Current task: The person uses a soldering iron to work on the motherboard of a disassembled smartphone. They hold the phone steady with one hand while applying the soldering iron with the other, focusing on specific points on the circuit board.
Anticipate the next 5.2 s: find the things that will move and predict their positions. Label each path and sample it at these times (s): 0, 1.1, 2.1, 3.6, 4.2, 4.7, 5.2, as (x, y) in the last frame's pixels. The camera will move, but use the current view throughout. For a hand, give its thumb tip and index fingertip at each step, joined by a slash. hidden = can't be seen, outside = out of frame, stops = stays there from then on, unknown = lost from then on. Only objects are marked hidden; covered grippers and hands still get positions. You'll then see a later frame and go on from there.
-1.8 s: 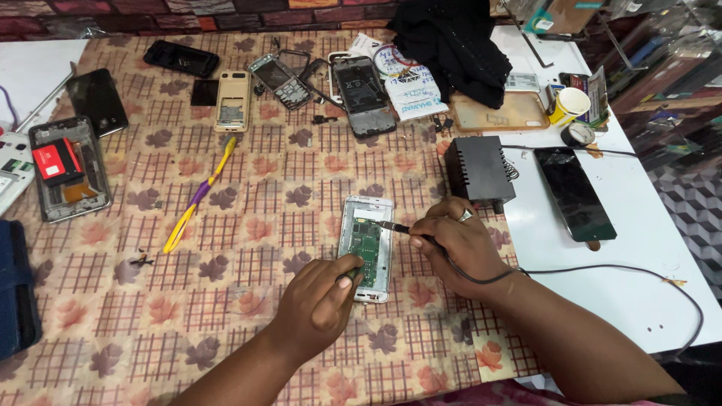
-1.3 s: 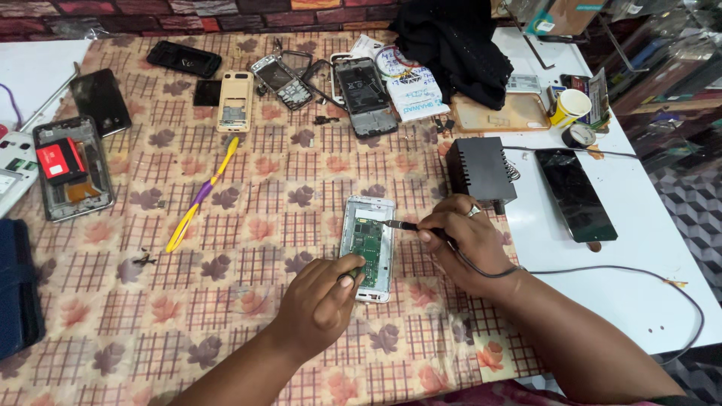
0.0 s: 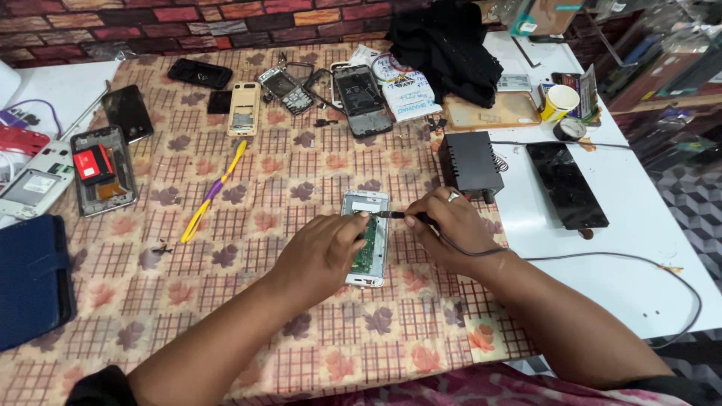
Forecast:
small green and black screwdriver: (359, 235) (335, 234) stops
left hand: (361, 244)/(358, 224) (349, 246)/(323, 224) (351, 246)/(327, 223) stops

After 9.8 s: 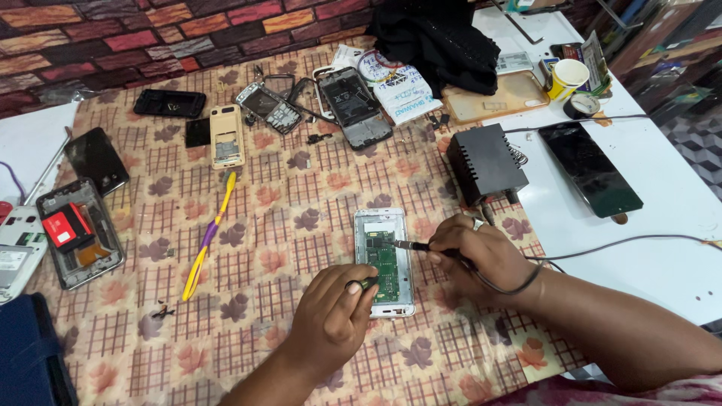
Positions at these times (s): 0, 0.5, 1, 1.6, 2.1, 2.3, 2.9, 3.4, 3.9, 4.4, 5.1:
black soldering iron: (439, 249) (431, 239) (430, 243) (430, 243) (429, 242) (430, 242) (429, 243) stops
right hand: (434, 259)/(439, 245) (432, 248)/(425, 235) stops

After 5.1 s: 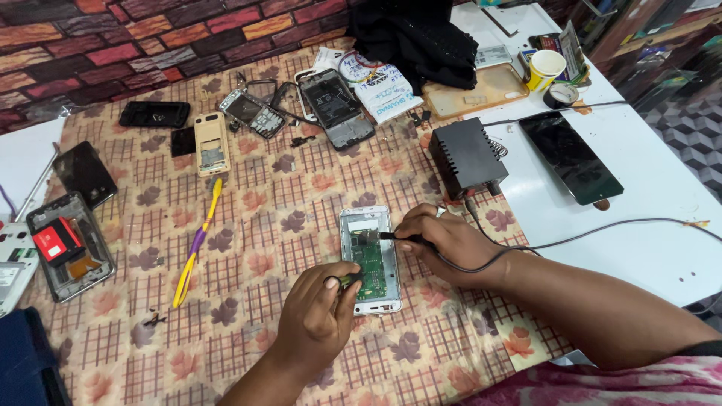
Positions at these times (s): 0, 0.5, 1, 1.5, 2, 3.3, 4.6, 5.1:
black soldering iron: (407, 237) (408, 236) (407, 236) (407, 236) (407, 238) (425, 239) (422, 254) (422, 256)
small green and black screwdriver: (345, 279) (346, 279) (345, 279) (345, 279) (345, 280) (346, 280) (325, 262) (328, 263)
left hand: (356, 283)/(335, 280) (358, 283)/(338, 280) (359, 284)/(336, 281) (359, 284)/(336, 281) (359, 284)/(336, 279) (360, 285)/(335, 283) (336, 268)/(306, 262) (340, 268)/(313, 263)
right hand: (408, 248)/(403, 233) (407, 247)/(404, 232) (406, 247)/(404, 232) (407, 247)/(403, 232) (408, 250)/(403, 233) (422, 244)/(423, 236) (416, 261)/(419, 252) (416, 264)/(419, 254)

